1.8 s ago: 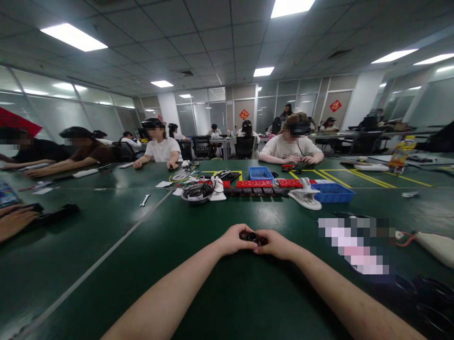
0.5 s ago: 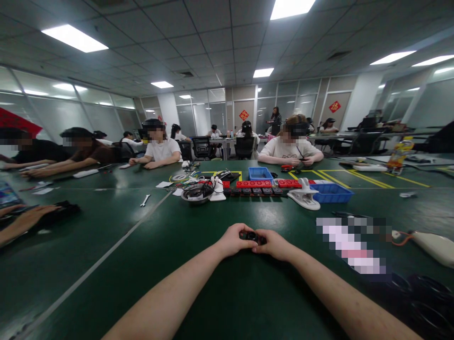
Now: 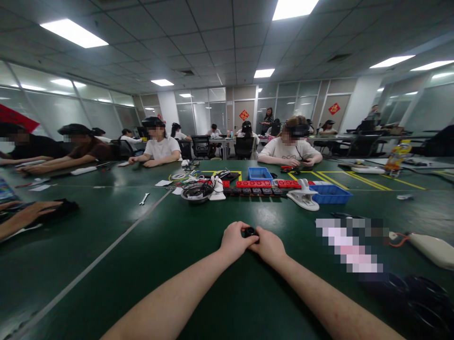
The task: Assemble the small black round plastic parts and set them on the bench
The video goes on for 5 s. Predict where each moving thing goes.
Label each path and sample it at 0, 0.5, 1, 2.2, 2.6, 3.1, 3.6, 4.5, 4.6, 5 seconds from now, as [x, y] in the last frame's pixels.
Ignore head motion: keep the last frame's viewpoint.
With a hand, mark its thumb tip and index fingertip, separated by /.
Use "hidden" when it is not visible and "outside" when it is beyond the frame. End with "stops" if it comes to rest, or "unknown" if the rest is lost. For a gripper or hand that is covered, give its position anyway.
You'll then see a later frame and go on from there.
left hand: [258, 238]/[250, 230] [254, 245]/[253, 234] [254, 249]/[254, 237] [257, 239]/[250, 230] [255, 244]/[253, 233] [254, 248]/[254, 237] [255, 248]/[253, 236] [257, 237]/[249, 230] [257, 237]/[249, 230] [255, 242]/[252, 233]
right hand: [248, 243]/[256, 239] [256, 252]/[251, 237] [257, 254]/[251, 245] [249, 246]/[256, 240] [255, 253]/[254, 239] [255, 254]/[252, 246] [255, 254]/[252, 245] [249, 241]/[256, 240] [248, 241]/[257, 241] [254, 249]/[253, 237]

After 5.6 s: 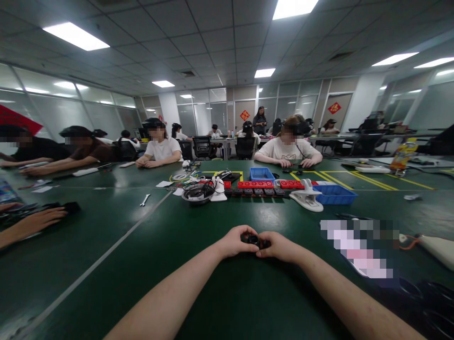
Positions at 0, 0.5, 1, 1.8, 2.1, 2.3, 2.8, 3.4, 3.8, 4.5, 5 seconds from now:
left hand: [257, 251]/[257, 237] [257, 252]/[258, 237] [258, 250]/[255, 236] [259, 243]/[253, 233] [259, 242]/[254, 232] [260, 244]/[255, 233] [259, 246]/[256, 235] [259, 246]/[255, 235] [260, 247]/[256, 235] [258, 241]/[253, 232] [258, 244]/[254, 233]
right hand: [258, 255]/[257, 250] [257, 254]/[258, 249] [256, 254]/[256, 249] [254, 246]/[257, 240] [253, 244]/[256, 238] [255, 250]/[251, 234] [257, 252]/[252, 241] [257, 251]/[254, 241] [258, 252]/[254, 242] [255, 243]/[259, 239] [254, 251]/[252, 234]

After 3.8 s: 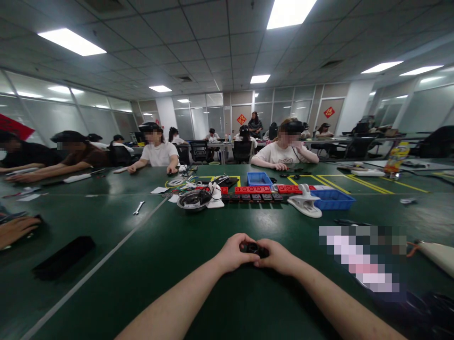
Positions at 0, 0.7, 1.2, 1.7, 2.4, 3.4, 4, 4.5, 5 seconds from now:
right hand: [256, 265]/[252, 253] [254, 254]/[257, 249] [253, 264]/[251, 244] [257, 267]/[254, 259] [256, 266]/[255, 258] [250, 264]/[252, 248] [256, 266]/[255, 258] stops

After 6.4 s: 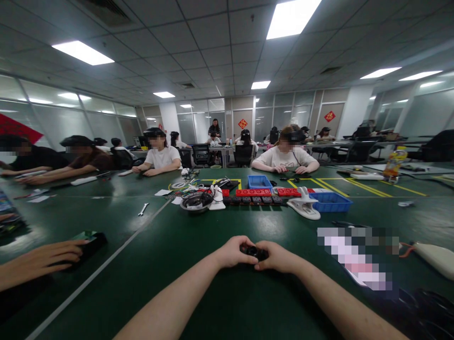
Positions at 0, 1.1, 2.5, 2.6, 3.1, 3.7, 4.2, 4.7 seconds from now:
left hand: [257, 263]/[254, 249] [258, 257]/[252, 246] [259, 264]/[254, 250] [259, 263]/[254, 250] [257, 251]/[250, 244] [256, 260]/[256, 246] [256, 261]/[257, 247] [258, 253]/[251, 242]
right hand: [257, 268]/[253, 257] [250, 261]/[256, 252] [256, 269]/[255, 257] [255, 268]/[257, 257] [249, 254]/[256, 253] [258, 266]/[251, 251] [258, 265]/[253, 256] [252, 259]/[257, 251]

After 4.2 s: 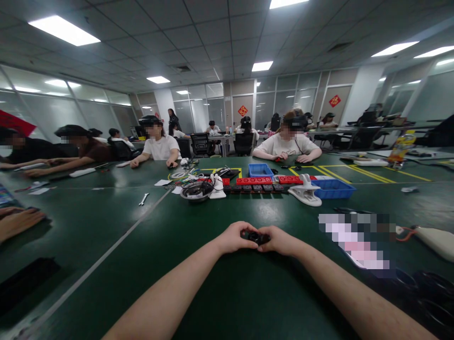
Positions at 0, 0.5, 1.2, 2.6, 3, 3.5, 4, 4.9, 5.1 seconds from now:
right hand: [260, 250]/[254, 243] [253, 245]/[258, 238] [258, 252]/[250, 239] [258, 253]/[252, 242] [260, 256]/[253, 244] [286, 211]/[288, 205] [301, 215]/[316, 216] [289, 224]/[302, 206] [274, 225]/[283, 205]

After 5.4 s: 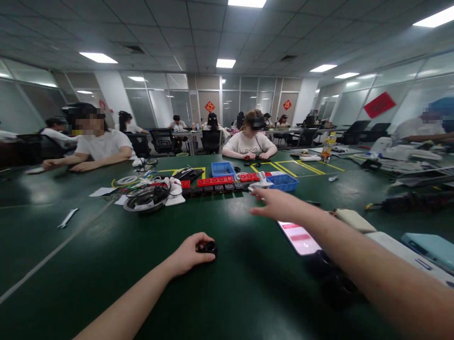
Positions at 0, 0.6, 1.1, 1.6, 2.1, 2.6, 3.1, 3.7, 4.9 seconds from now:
left hand: [215, 257]/[214, 245] [215, 254]/[214, 243] [215, 255]/[214, 244] [208, 261]/[208, 247] stops
right hand: [249, 212]/[251, 195] [306, 241]/[297, 211] [264, 228]/[261, 222] [209, 276]/[203, 247] [212, 265]/[206, 255] [209, 251]/[214, 246] [210, 267]/[202, 250] [209, 265]/[207, 252] [209, 267]/[205, 243]

